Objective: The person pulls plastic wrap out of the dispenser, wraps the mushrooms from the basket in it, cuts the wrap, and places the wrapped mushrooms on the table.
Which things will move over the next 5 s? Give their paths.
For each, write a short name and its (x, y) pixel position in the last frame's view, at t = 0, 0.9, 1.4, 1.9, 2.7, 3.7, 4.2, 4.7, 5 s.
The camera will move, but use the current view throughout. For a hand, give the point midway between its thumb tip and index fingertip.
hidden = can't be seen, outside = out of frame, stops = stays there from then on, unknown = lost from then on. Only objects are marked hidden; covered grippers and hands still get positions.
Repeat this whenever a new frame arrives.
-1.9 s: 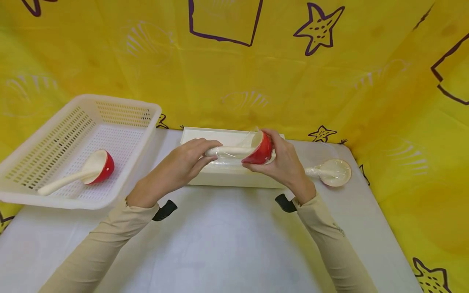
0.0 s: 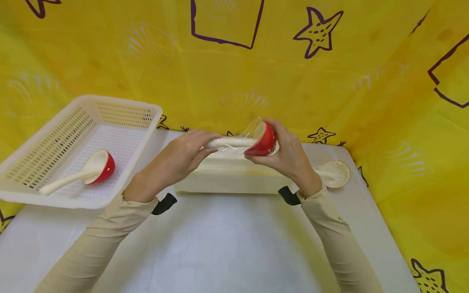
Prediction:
red and white mushroom-shaped ladle: (253, 142) (253, 130) (254, 126) (256, 122) (260, 112) (260, 149) (262, 178) (262, 204) (261, 215)
sheet of clear plastic wrap: (235, 147) (236, 134) (238, 130) (238, 128) (240, 116) (240, 149) (239, 177) (238, 203) (238, 213)
left hand: (215, 146) (214, 132) (215, 128) (215, 124) (216, 115) (213, 149) (212, 181) (214, 208) (215, 220)
right hand: (252, 140) (252, 130) (254, 125) (255, 120) (260, 111) (262, 148) (262, 178) (260, 205) (257, 218)

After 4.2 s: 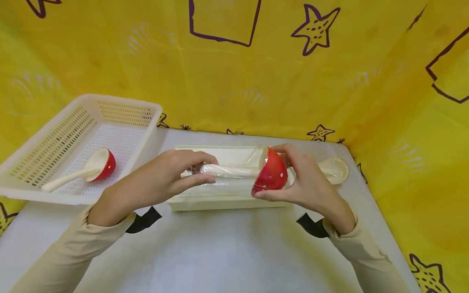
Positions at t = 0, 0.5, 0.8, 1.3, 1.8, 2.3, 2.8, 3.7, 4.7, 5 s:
red and white mushroom-shaped ladle: (260, 173) (259, 199) (259, 210) (250, 231) (246, 233) (241, 230) (239, 229) (247, 237) (245, 255) (244, 257)
sheet of clear plastic wrap: (237, 173) (237, 199) (237, 208) (233, 222) (230, 227) (228, 227) (225, 227) (235, 228) (242, 237) (242, 239)
left hand: (211, 177) (213, 203) (214, 215) (212, 241) (212, 244) (210, 243) (208, 236) (212, 241) (209, 252) (215, 242)
right hand: (260, 174) (258, 201) (256, 213) (247, 232) (244, 233) (242, 228) (242, 230) (250, 235) (285, 204) (286, 198)

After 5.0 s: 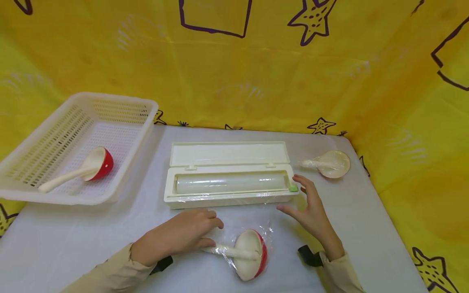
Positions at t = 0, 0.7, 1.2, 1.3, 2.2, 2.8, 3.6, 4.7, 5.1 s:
left hand: (214, 239) (258, 195) (282, 192) (285, 192) (291, 192) (281, 194) (234, 197) (172, 201) (180, 201)

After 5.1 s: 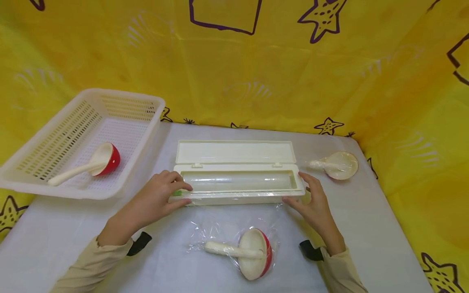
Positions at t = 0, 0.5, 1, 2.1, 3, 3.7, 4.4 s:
red and white mushroom-shaped ladle: (247, 253) (247, 253) (247, 253) (240, 230) (242, 223) (239, 231) (243, 226)
sheet of clear plastic wrap: (235, 232) (237, 230) (239, 230) (235, 224) (242, 221) (241, 230) (241, 226)
left hand: (185, 198) (187, 202) (195, 208) (199, 216) (225, 237) (210, 230) (218, 227)
right hand: (290, 189) (286, 202) (287, 202) (259, 233) (261, 232) (262, 235) (249, 229)

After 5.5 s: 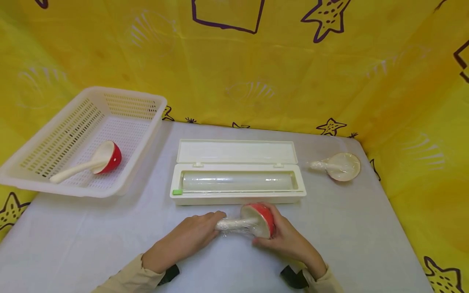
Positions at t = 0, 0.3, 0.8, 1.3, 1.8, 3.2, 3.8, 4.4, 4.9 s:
red and white mushroom-shaped ladle: (251, 222) (251, 221) (254, 218) (258, 219) (271, 220) (344, 199) (347, 189) stops
sheet of clear plastic wrap: (245, 224) (245, 222) (248, 219) (252, 219) (265, 221) (338, 199) (342, 189) stops
left hand: (219, 228) (221, 229) (218, 216) (219, 225) (224, 224) (195, 194) (193, 184) stops
right hand: (252, 225) (252, 222) (258, 218) (263, 221) (277, 221) (354, 201) (359, 189) (338, 174) (274, 192)

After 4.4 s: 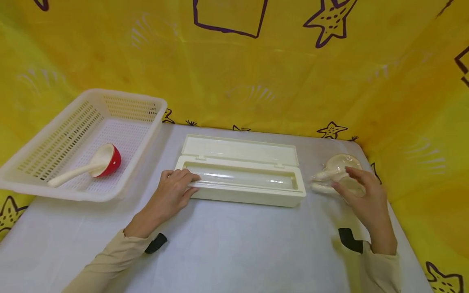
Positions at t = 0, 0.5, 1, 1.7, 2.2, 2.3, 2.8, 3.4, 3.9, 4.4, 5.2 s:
cream plastic wrap dispenser box: (239, 172) (239, 173) (238, 170) (236, 157) stops
left hand: (194, 186) (194, 187) (194, 185) (195, 170) (197, 168) (197, 167) (197, 163) (196, 162) (195, 160) (193, 153) (191, 162)
right hand: (339, 178) (275, 196) (275, 192) (271, 174) (270, 171) (271, 169) (274, 166) (273, 166) (275, 165) (280, 161) (282, 162)

